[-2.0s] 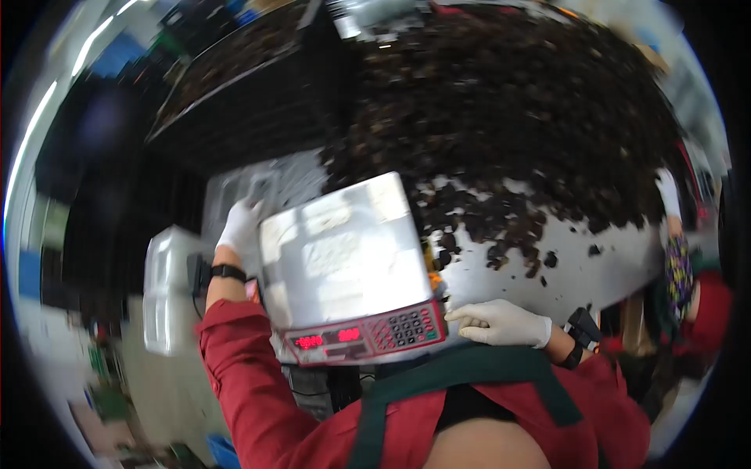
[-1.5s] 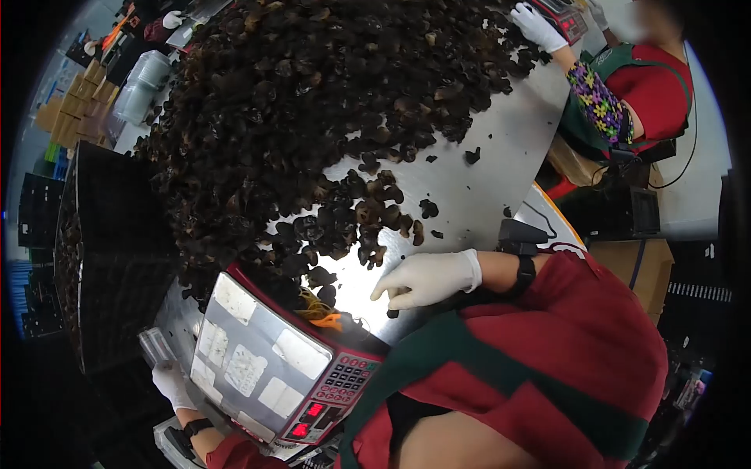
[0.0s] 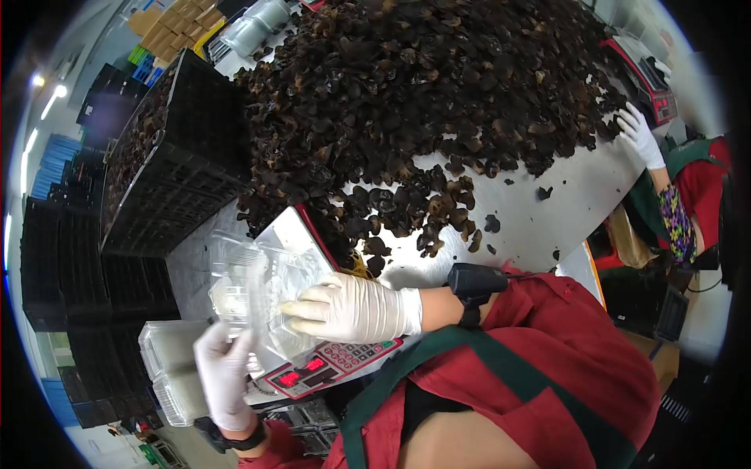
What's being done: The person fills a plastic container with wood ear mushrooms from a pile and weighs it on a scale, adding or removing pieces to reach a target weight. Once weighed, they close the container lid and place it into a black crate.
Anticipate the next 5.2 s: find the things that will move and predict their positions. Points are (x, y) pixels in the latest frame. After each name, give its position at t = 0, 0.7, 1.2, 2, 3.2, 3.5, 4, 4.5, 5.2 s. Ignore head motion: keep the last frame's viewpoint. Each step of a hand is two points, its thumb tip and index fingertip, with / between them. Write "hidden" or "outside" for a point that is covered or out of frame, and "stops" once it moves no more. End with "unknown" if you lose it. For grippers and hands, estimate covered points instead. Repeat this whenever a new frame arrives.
handful of wood ear mushrooms: hidden hidden hidden (329, 190) (296, 315) (296, 315) (296, 315) (296, 315) hidden
handful of wood ear mushrooms: hidden hidden hidden hidden hidden (350, 157) (351, 158) (271, 325) (288, 314)
left hand: (251, 330)/(248, 340) (209, 256)/(204, 258) (222, 266)/(212, 249) (304, 363)/(300, 350) (302, 366)/(298, 352) (301, 365)/(299, 351) (294, 369)/(289, 357) (257, 362)/(232, 354) (270, 345)/(255, 333)
right hand: (321, 331)/(299, 324) (335, 221)/(309, 194) (334, 114)/(328, 98) (296, 176)/(286, 194) (360, 173)/(356, 150) (348, 177)/(336, 156) (330, 165)/(319, 167) (263, 345)/(239, 335) (292, 340)/(254, 316)

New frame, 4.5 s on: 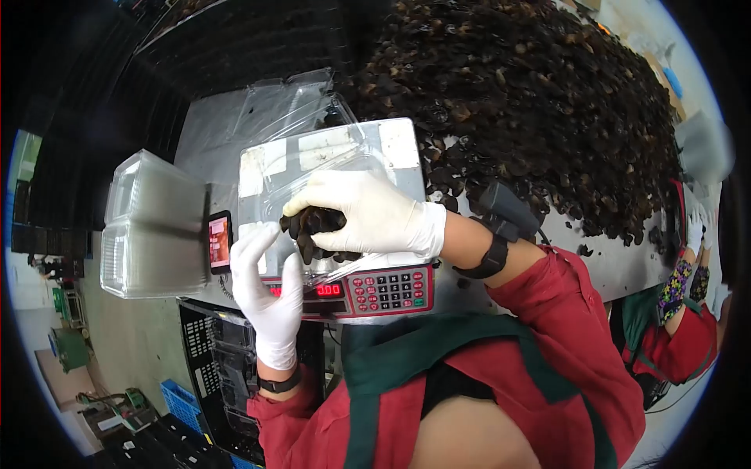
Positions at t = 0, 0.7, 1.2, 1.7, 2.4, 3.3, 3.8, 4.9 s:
handful of wood ear mushrooms: (315, 222) (340, 220) (344, 217) (348, 219) (348, 219) (348, 219) (348, 219) hidden
clump of brown wood ear mushrooms: hidden hidden hidden hidden (513, 225) (495, 162) (374, 149) (325, 213)
left hand: (291, 256)/(273, 229) (312, 243)/(311, 218) (284, 225)/(278, 218) (308, 238)/(308, 203) (361, 223)/(368, 204) (292, 237)/(289, 207) (248, 250)/(236, 218) (201, 213)/(192, 183)
right hand: (318, 238)/(294, 209) (361, 249)/(334, 197) (339, 197)/(342, 190) (344, 179)/(335, 160) (506, 245)/(515, 213) (509, 162)/(502, 158) (397, 152)/(382, 141) (284, 176)/(290, 188)

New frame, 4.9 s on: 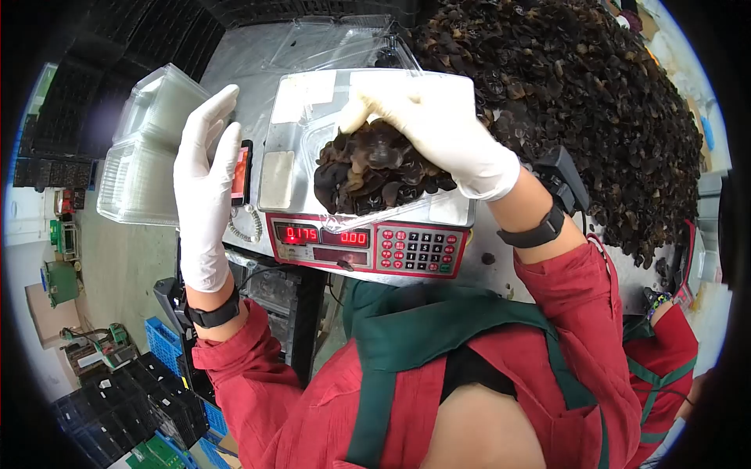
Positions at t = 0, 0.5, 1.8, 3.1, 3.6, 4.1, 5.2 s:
clear plastic clamshell container: (366, 131) (366, 131) (366, 131) (366, 131) (368, 113) (371, 128) (386, 121)
left hand: (234, 126)/(229, 91) (268, 101)/(263, 78) (364, 167)/(358, 126) (281, 81)/(277, 70) (290, 82)/(271, 50) (280, 98)/(255, 48) (382, 124)/(392, 106)
right hand: (360, 92)/(353, 112) (514, 161)/(502, 153) (407, 141)/(408, 122) (603, 318)/(602, 322) (493, 186)/(491, 165) (445, 150)/(439, 138) (463, 116)/(458, 116)

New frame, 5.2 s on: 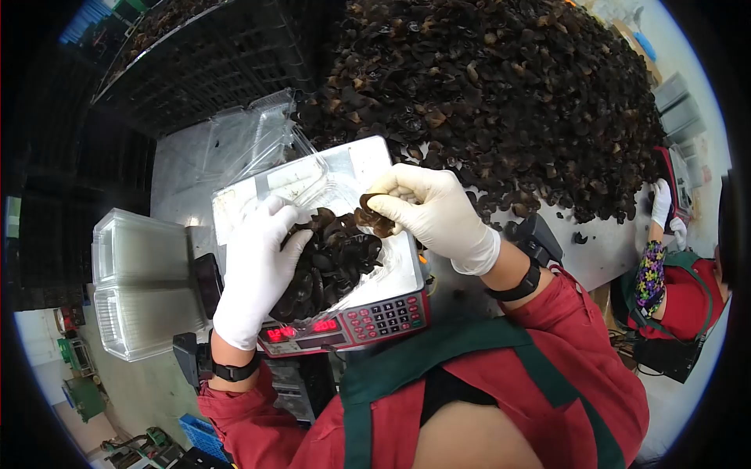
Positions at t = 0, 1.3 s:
clear plastic clamshell container: (307, 223) (295, 237)
wood ear mushroom piece: (374, 216) (492, 228)
left hand: (302, 233)/(303, 215) (286, 251)/(290, 238)
right hand: (369, 203)/(366, 203) (496, 222)/(490, 217)

